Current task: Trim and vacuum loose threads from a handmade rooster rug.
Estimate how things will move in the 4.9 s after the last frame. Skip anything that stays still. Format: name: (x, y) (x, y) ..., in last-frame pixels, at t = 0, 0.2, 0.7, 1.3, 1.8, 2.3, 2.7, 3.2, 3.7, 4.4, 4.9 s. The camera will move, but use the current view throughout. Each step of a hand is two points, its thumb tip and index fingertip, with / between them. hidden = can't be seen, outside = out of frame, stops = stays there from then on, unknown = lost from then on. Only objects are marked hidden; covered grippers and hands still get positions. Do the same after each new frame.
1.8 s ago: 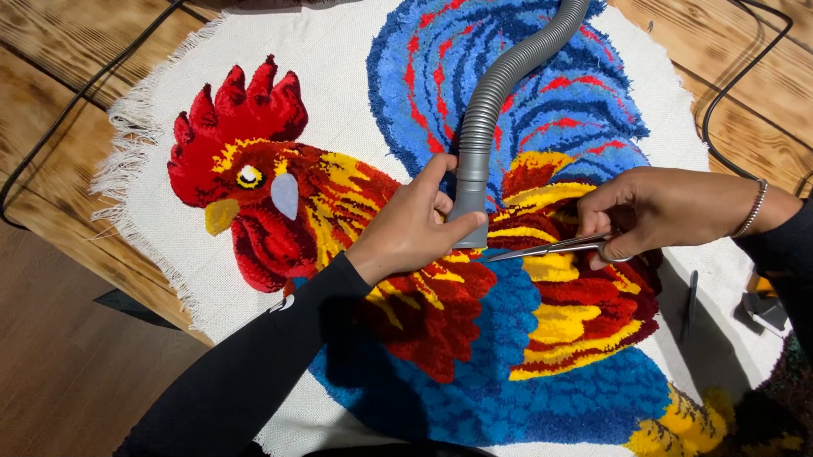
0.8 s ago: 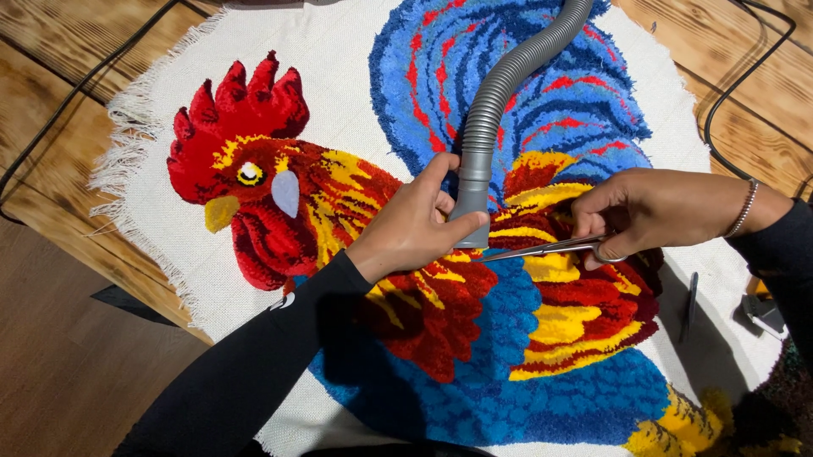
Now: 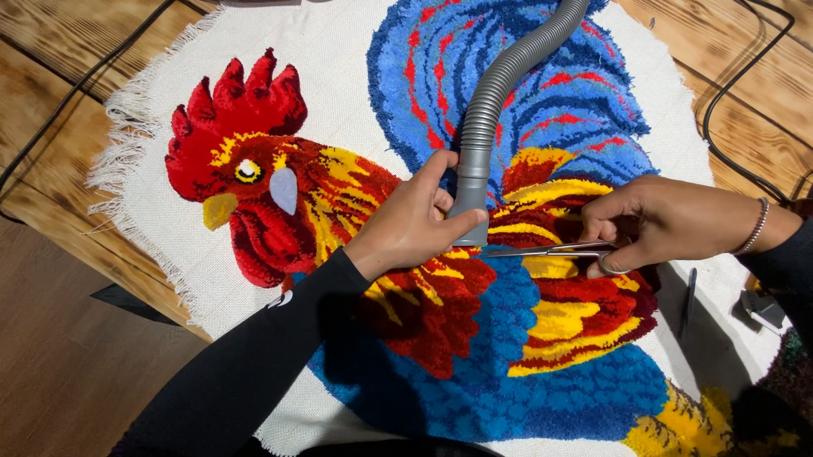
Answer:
silver scissors: (556, 250) (553, 252) (548, 253) (547, 250) (551, 253) (548, 255) (547, 256) (545, 252) (549, 250) (549, 252) (574, 243)
right hand: (593, 279)/(595, 259) (600, 276)/(604, 261) (590, 278)/(590, 262) (592, 272)/(595, 262) (591, 282)/(594, 266) (587, 282)/(592, 265) (585, 279)/(591, 264) (590, 274)/(590, 267) (594, 268)/(593, 262) (597, 274)/(603, 256) (625, 281)/(621, 253)

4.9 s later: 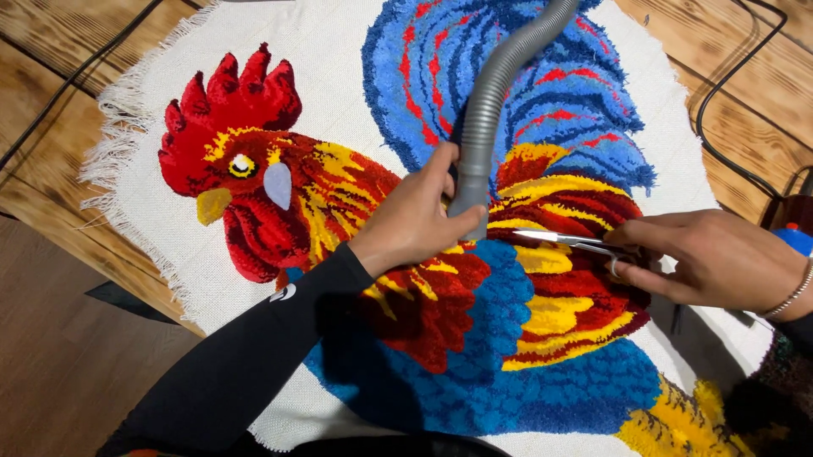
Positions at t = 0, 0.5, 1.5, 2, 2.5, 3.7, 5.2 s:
silver scissors: (572, 240) (554, 242) (539, 242) (536, 241) (537, 246) (544, 258) (541, 268)
right hand: (621, 278)/(618, 250) (604, 269)/(580, 238) (598, 268)/(578, 235) (604, 270)/(562, 232) (586, 276)/(572, 243) (585, 288)/(584, 267) (575, 307)/(583, 287)

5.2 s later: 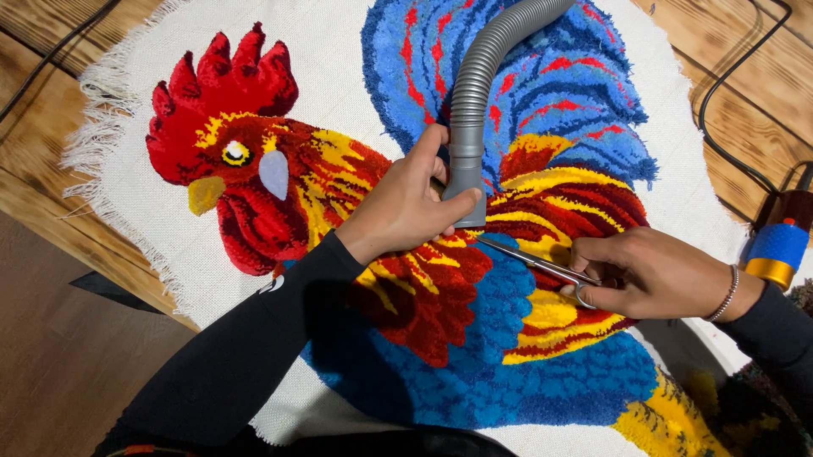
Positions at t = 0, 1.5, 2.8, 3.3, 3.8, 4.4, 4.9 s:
gray ribbed vacuum hose: (470, 90) (477, 95) (488, 95) (509, 97) (494, 83) (508, 104) (508, 106)
silver scissors: (541, 264) (558, 234) (589, 180) stops
thin metal tweezers: (682, 301) (682, 301) (682, 301) (715, 265) (585, 227) (560, 234) (556, 235)
left hand: (478, 194)/(459, 148) (481, 197)/(463, 150) (489, 200)/(474, 148) (502, 209)/(490, 159) (503, 186)/(483, 134) (507, 195)/(490, 143) (506, 195)/(489, 144)
right hand: (572, 301)/(579, 282) (600, 264)/(600, 253) (664, 279)/(689, 265) (684, 290)/(704, 259) (546, 243)/(544, 227) (523, 252)/(536, 238) (519, 255)/(529, 240)

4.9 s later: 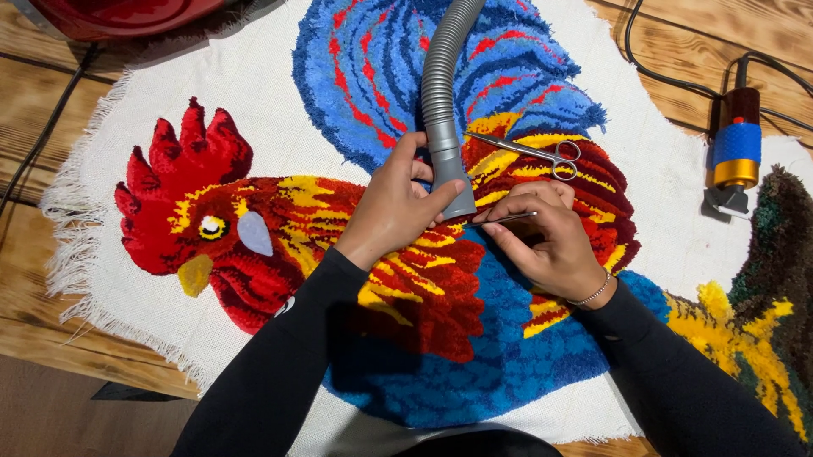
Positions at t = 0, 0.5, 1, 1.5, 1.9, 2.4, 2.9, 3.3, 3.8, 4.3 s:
gray ribbed vacuum hose: (437, 99) (437, 100) (436, 102) (436, 104) (436, 105) (436, 108) (436, 109) (445, 116) (447, 120) (446, 122)
thin metal tweezers: (503, 218) (516, 209) (504, 217) (505, 218) (510, 215) (503, 217) (514, 211) (546, 203) (498, 235) (493, 235)
left hand: (460, 183)/(432, 139) (461, 184)/(432, 139) (461, 183)/(431, 140) (460, 182)/(431, 139) (461, 183)/(432, 139) (461, 183)/(432, 140) (461, 183)/(431, 140) (467, 196)/(440, 153) (468, 198)/(443, 156) (467, 198)/(444, 158)
right hand: (490, 234)/(495, 218) (502, 222)/(510, 206) (490, 231)/(498, 216) (490, 230)/(500, 215) (495, 226)/(504, 212) (489, 231)/(498, 216) (501, 218)/(515, 202) (525, 211)/(541, 194) (486, 250)/(493, 233) (479, 250)/(485, 236)

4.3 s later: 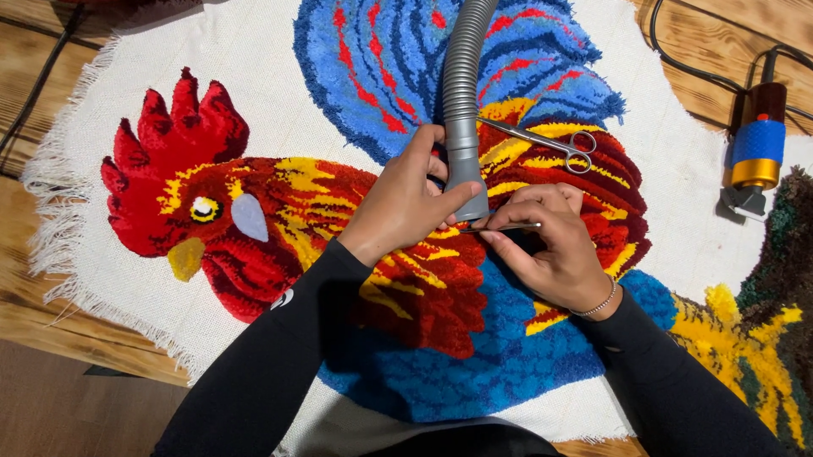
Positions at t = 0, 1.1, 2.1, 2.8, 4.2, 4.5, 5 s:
thin metal tweezers: (504, 227) (517, 219) (521, 216) (509, 222) (508, 225) (513, 222) (503, 230)
right hand: (486, 241)/(494, 226) (496, 232)/(508, 216) (500, 228)/(513, 212) (491, 235)/(502, 221) (492, 238)/(504, 221) (495, 232)/(510, 216) (486, 244)/(494, 229)

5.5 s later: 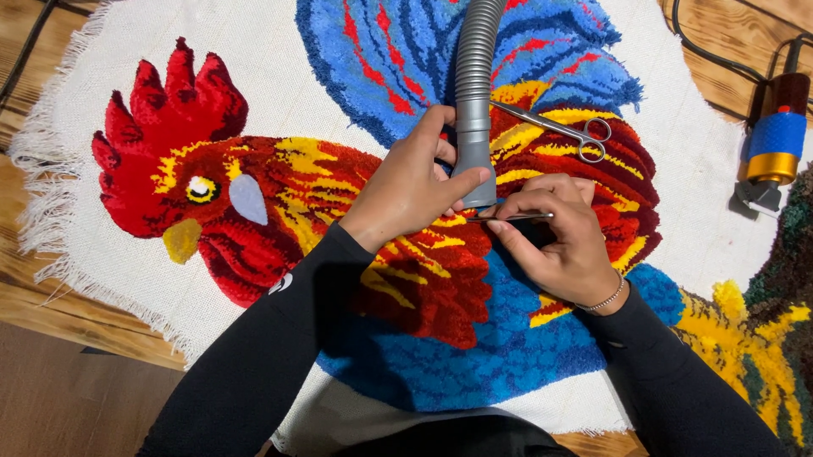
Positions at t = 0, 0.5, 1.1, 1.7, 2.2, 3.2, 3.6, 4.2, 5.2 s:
thin metal tweezers: (513, 218) (523, 213) (538, 208) (517, 218) (518, 218) (517, 215) (522, 212) (519, 213) (618, 164)
left hand: (486, 172)/(463, 122) (486, 173)/(461, 121) (485, 173)/(463, 122) (484, 172)/(462, 124) (485, 173)/(463, 122) (485, 173)/(463, 122) (484, 172)/(462, 122) (483, 172)/(461, 122) (483, 204)/(465, 151)
right hand: (494, 231)/(505, 216) (504, 222)/(519, 207) (513, 217)/(530, 200) (498, 230)/(510, 215) (500, 228)/(510, 215) (500, 227)/(512, 212) (504, 224)/(519, 209) (499, 226)/(511, 211) (593, 167)/(608, 148)

